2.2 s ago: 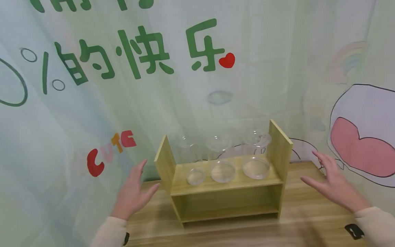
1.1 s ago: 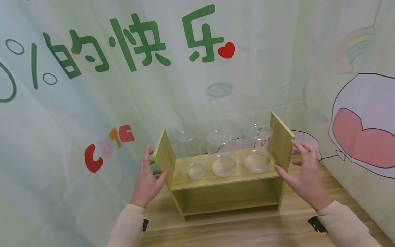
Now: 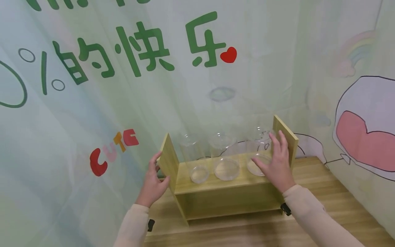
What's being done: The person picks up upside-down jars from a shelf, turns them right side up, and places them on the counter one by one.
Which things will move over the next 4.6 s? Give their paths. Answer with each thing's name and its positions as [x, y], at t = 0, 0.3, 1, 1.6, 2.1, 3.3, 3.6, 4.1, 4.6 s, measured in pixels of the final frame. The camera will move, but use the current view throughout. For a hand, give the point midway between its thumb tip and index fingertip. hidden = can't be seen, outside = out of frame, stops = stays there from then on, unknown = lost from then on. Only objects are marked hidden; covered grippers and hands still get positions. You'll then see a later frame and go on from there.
wide clear plastic jar: [260, 150] [260, 150] [260, 150] [262, 152] [262, 154] [269, 165] [268, 172] [268, 176] [267, 184]
right hand: [252, 146] [251, 146] [248, 146] [250, 148] [255, 150] [270, 164] [272, 167] [276, 171] [276, 178]

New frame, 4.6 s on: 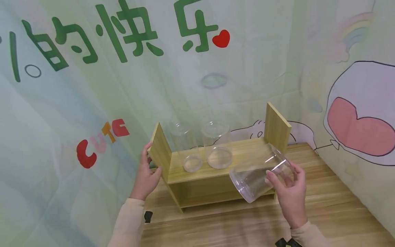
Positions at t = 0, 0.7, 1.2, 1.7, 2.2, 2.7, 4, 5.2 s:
wide clear plastic jar: [259, 174] [255, 184] [252, 189] [253, 192] [253, 194] [253, 195] [248, 205] [244, 207]
left hand: [151, 153] [150, 153] [150, 155] [149, 169] [161, 184] [183, 190] [219, 210] [227, 213]
right hand: [268, 168] [264, 176] [262, 183] [262, 186] [265, 189] [264, 189] [258, 197] [253, 200]

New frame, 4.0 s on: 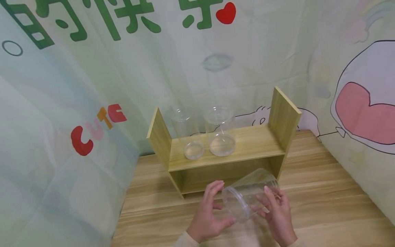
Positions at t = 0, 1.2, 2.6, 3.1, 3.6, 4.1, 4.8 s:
wide clear plastic jar: [250, 195] [247, 197] [239, 202] [233, 205] [230, 208] [221, 209] [218, 211]
left hand: [222, 200] [229, 204] [221, 204] [219, 205] [216, 206] [212, 206] [209, 206]
right hand: [260, 187] [256, 190] [264, 181] [276, 163] [283, 142] [288, 126] [285, 113]

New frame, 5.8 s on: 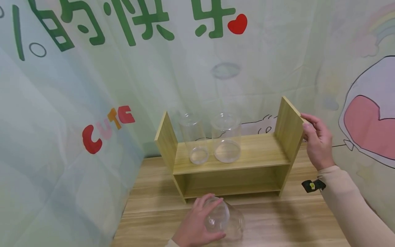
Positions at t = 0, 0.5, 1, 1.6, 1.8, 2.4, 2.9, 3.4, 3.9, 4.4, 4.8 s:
left hand: [216, 215] [221, 218] [225, 221] [229, 220] [229, 220] [231, 220] [227, 212] [215, 194] [202, 166] [194, 150] [191, 141]

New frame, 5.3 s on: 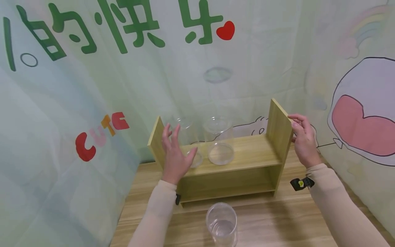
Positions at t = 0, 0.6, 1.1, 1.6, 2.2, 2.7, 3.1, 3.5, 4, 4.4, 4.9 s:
narrow clear plastic jar: [188, 142] [188, 143] [187, 144] [188, 149] [192, 152] [196, 154] [197, 156] [200, 158] [206, 164] [213, 169] [219, 174]
left hand: [182, 137] [182, 134] [179, 135] [179, 139] [181, 145] [178, 147] [177, 150] [178, 153] [182, 159] [187, 164] [190, 168]
right hand: [282, 119] [283, 118] [283, 118] [282, 118] [284, 121] [289, 141] [278, 164] [261, 177] [247, 181] [241, 180] [240, 179]

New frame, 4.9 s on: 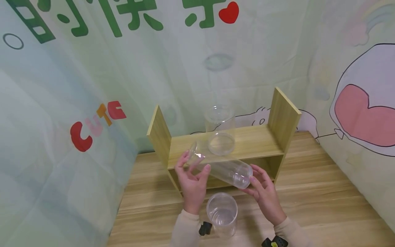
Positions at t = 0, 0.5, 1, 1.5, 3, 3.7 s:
narrow clear plastic jar: [220, 166] [224, 167] [228, 169] [233, 170] [261, 170] [266, 178]
left hand: [191, 160] [195, 163] [198, 162] [197, 162] [150, 142] [147, 135]
right hand: [242, 170] [244, 170] [247, 170] [253, 166] [282, 163] [278, 171]

